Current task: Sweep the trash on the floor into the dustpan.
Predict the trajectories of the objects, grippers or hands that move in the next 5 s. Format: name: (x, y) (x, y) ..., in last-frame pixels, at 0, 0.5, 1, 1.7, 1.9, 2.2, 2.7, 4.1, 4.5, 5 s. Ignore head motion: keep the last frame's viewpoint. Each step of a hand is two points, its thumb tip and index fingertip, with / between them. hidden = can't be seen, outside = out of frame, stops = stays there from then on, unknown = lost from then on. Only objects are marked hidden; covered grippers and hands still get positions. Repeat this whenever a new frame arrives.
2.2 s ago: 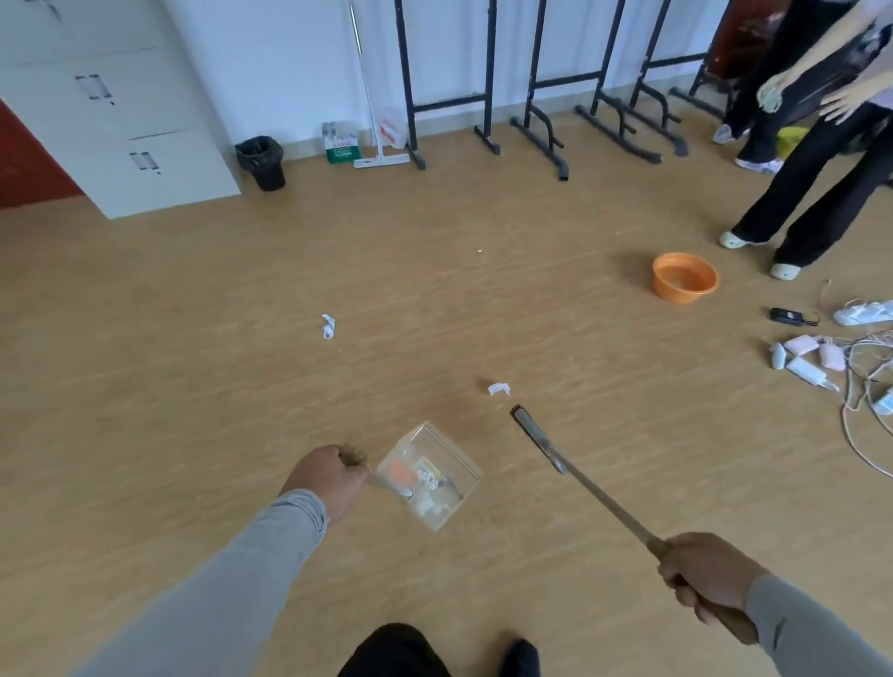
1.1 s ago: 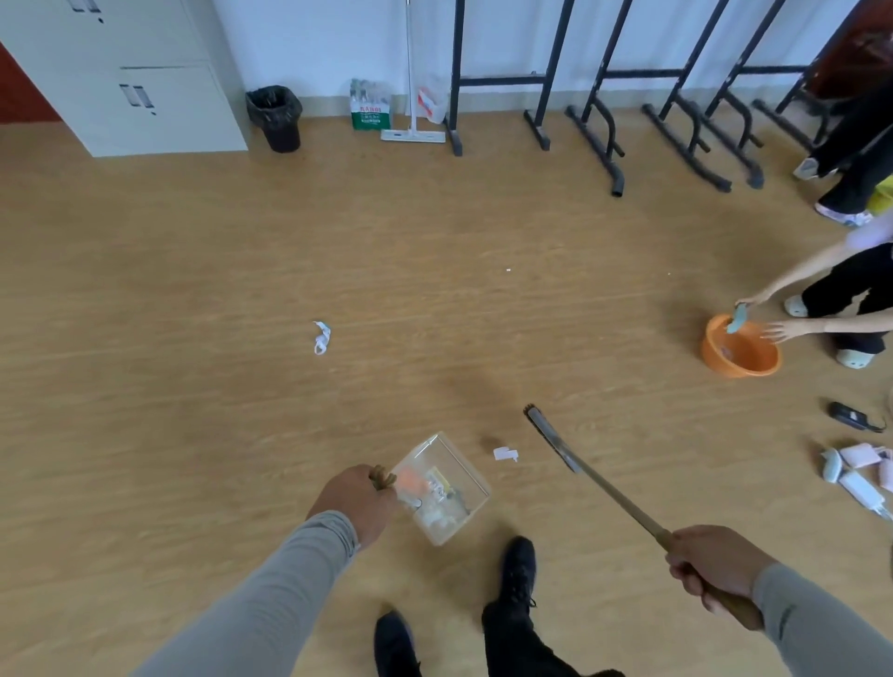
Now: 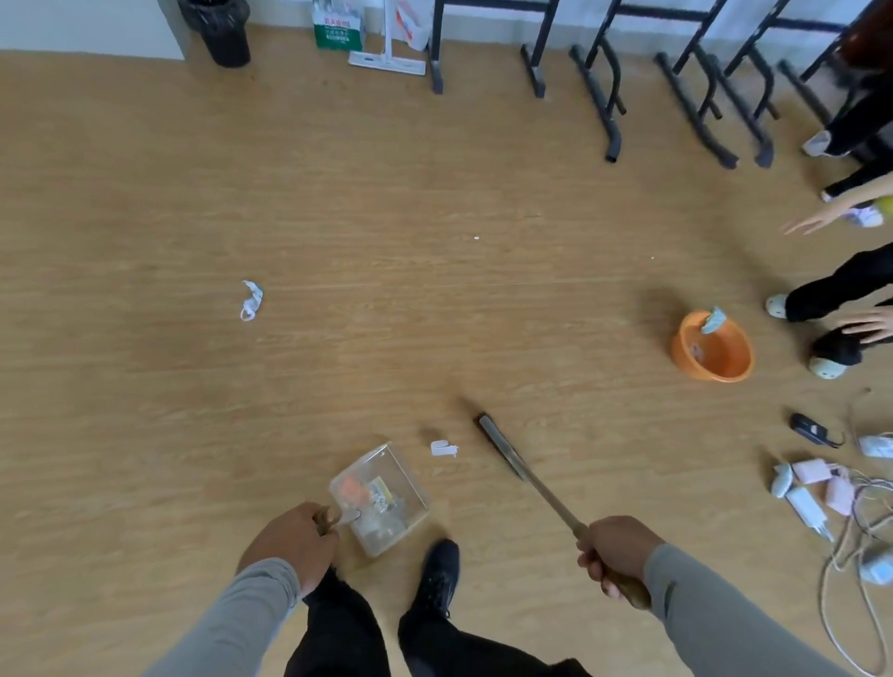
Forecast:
clear long-handled dustpan: (380, 500) (384, 480) (376, 478) (380, 475) (379, 482) (378, 482) (375, 483) (490, 641) outside outside
broom with wooden grip: (553, 500) (526, 480) (477, 502) (494, 492) (493, 512) (516, 502) (516, 522) outside outside hidden
small white paper scrap: (444, 448) (444, 448) (411, 463) (397, 449) (377, 467) (376, 467) (378, 466) hidden hidden hidden
left hand: (330, 523)/(330, 522) (347, 480)/(344, 478) (353, 472)/(350, 474) (352, 474)/(349, 475) (351, 477)/(347, 477) (349, 477)/(346, 473) (345, 488)/(344, 489) (461, 531)/(458, 526) outside outside
right hand: (590, 553)/(584, 564) (555, 527)/(546, 535) (536, 558)/(522, 550) (543, 550)/(532, 526) (552, 558)/(534, 529) (577, 550)/(564, 517) (587, 574)/(570, 540) outside outside unknown

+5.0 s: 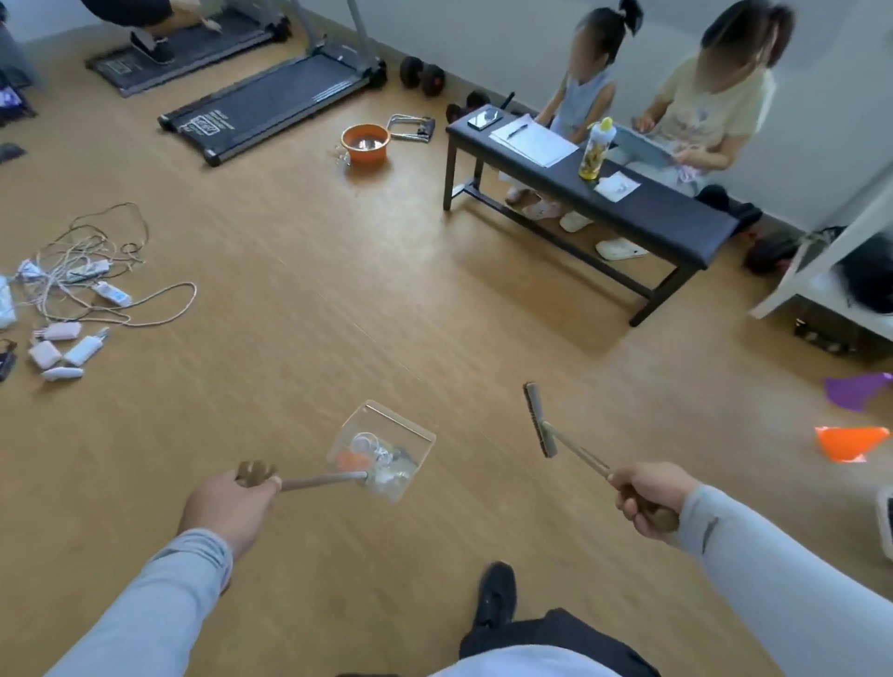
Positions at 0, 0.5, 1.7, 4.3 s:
clear long-handled dustpan: (381, 452) (417, 353) (452, 187) (326, 237)
broom with wooden grip: (587, 456) (613, 381) (553, 198) (453, 210)
left hand: (274, 483)/(272, 491) (353, 362)/(349, 369) (405, 200)/(403, 193) (273, 274)/(273, 287)
right hand: (617, 485)/(618, 496) (636, 399)/(637, 401) (536, 210)/(537, 205) (495, 214)/(487, 217)

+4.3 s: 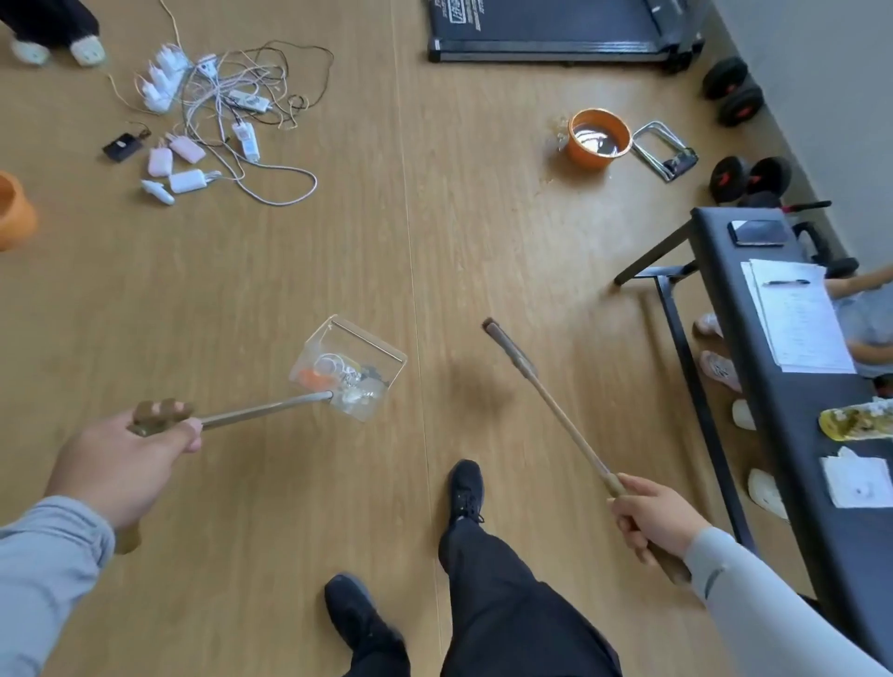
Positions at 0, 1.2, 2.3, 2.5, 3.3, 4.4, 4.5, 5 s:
clear long-handled dustpan: (347, 368) (299, 374) (177, 592) (152, 614) (155, 606) (160, 644) (156, 648) (166, 660)
broom with wooden grip: (572, 430) (452, 441) (338, 573) (347, 556) (384, 512) (294, 632) (318, 604) (385, 607)
left hand: (191, 418)/(192, 423) (133, 497)/(117, 491) (86, 650)/(86, 660) (85, 638)/(75, 659) (87, 638)/(84, 652) (111, 665)/(112, 669) (105, 668)/(108, 675) outside
right hand: (620, 518)/(610, 485) (489, 515)/(484, 476) (361, 652)/(355, 638) (417, 612)/(399, 598) (481, 526)/(441, 486) outside/(360, 676) (412, 674)/(386, 639) outside/(410, 673)

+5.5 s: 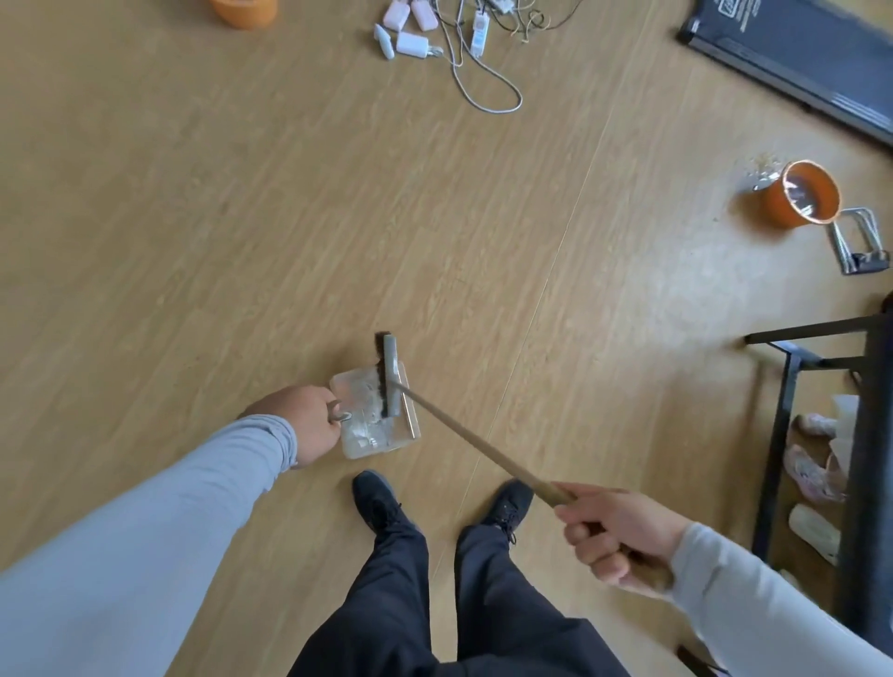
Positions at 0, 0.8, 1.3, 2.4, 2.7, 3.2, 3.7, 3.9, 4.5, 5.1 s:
clear long-handled dustpan: (374, 412) (301, 387) (291, 388) (234, 422) (37, 505) outside outside outside outside outside
broom with wooden grip: (488, 449) (396, 393) (451, 310) (398, 291) (266, 288) (94, 257) outside outside outside outside
left hand: (335, 414)/(333, 421) (264, 386)/(263, 397) (259, 395)/(258, 402) (135, 457)/(128, 458) outside outside outside outside outside outside
right hand: (567, 524)/(545, 497) (454, 435)/(440, 418) (508, 361)/(490, 356) (465, 336)/(454, 332) (349, 326)/(351, 342) (212, 264)/(223, 272) outside outside outside outside

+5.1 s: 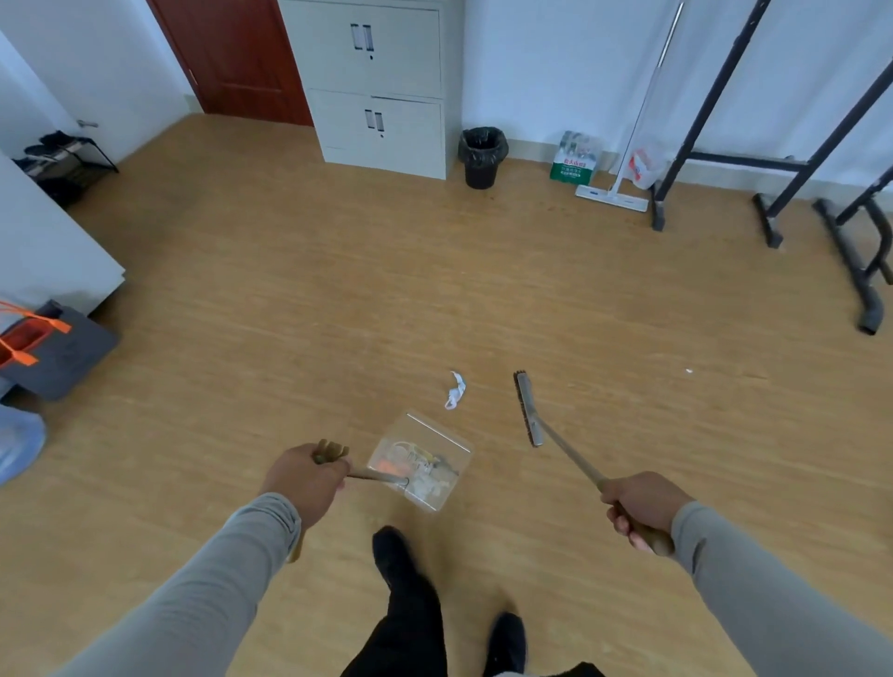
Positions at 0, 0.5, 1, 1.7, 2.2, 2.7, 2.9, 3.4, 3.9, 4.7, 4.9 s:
clear long-handled dustpan: (420, 462) (365, 368) (368, 346) (379, 339) (374, 341) (375, 344) (372, 346) (366, 342) (300, 326) (351, 319) (381, 340)
broom with wooden grip: (576, 458) (497, 356) (480, 307) (461, 318) (454, 316) (442, 332) (442, 332) (445, 315) (399, 295) (471, 312) (502, 337)
twisted white paper strip: (455, 391) (455, 391) (455, 391) (417, 307) (389, 335) (388, 336) (385, 337) (375, 341) (310, 321) (361, 320) (388, 342)
left hand: (344, 458)/(342, 477) (330, 372)/(326, 374) (351, 351)/(347, 354) (354, 342)/(356, 349) (356, 346)/(356, 352) (357, 348)/(356, 353) (357, 348)/(355, 350) (340, 350)/(342, 352) (254, 340)/(255, 337) (298, 308)/(293, 311) (330, 330)/(326, 330)
right hand: (610, 504)/(616, 518) (528, 386)/(527, 391) (509, 327)/(507, 333) (484, 336)/(483, 344) (490, 319)/(486, 321) (472, 339)/(469, 340) (484, 329)/(479, 336) (479, 316)/(475, 325) (430, 304)/(434, 309) (491, 331)/(492, 341) (516, 356)/(516, 362)

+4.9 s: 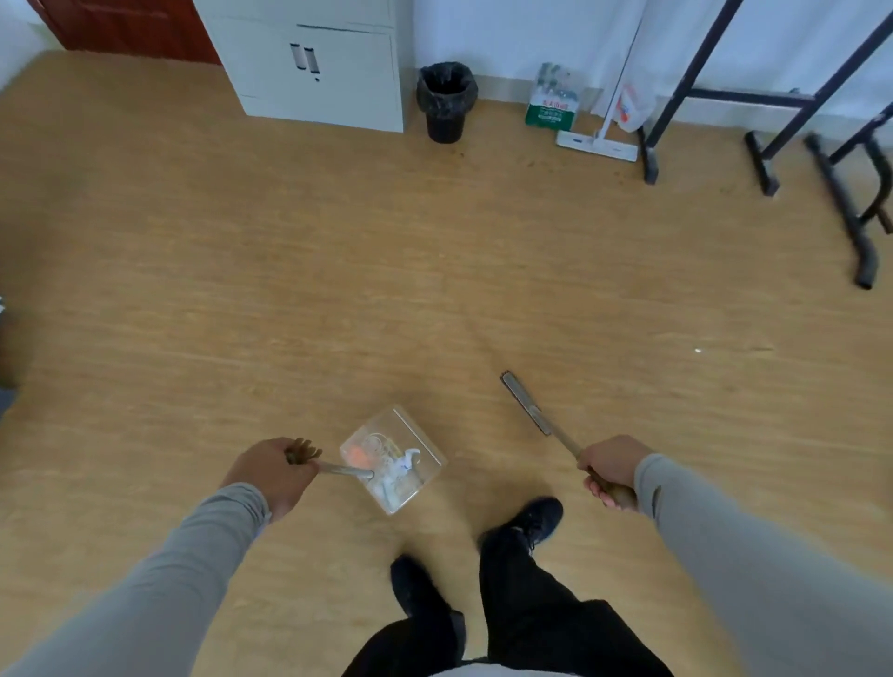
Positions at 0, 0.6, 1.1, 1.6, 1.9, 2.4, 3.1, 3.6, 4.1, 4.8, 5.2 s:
clear long-handled dustpan: (393, 459) (441, 473) (553, 372) (685, 306) (717, 275) (753, 246) (803, 274) (791, 273) (786, 274) (793, 275) (792, 281)
broom with wooden grip: (565, 440) (565, 486) (714, 403) (828, 388) (871, 365) outside outside (878, 309) (870, 300) outside outside
twisted white paper strip: (405, 461) (454, 474) (557, 384) (687, 322) (726, 285) (771, 249) (811, 282) (800, 279) (795, 279) (800, 283) (797, 290)
left hand: (318, 463)/(311, 458) (384, 473)/(380, 472) (492, 369)/(483, 363) (615, 285)/(611, 281) (656, 251)/(659, 245) (711, 230)/(705, 230) (777, 269)/(774, 269) (775, 265)/(767, 268) (773, 266)/(760, 270) (773, 269)/(767, 269) (768, 265)/(758, 268)
right hand: (590, 472)/(593, 484) (649, 521)/(633, 520) (743, 461)/(734, 464) (848, 434)/(850, 441) outside/(892, 417) outside outside outside outside outside outside

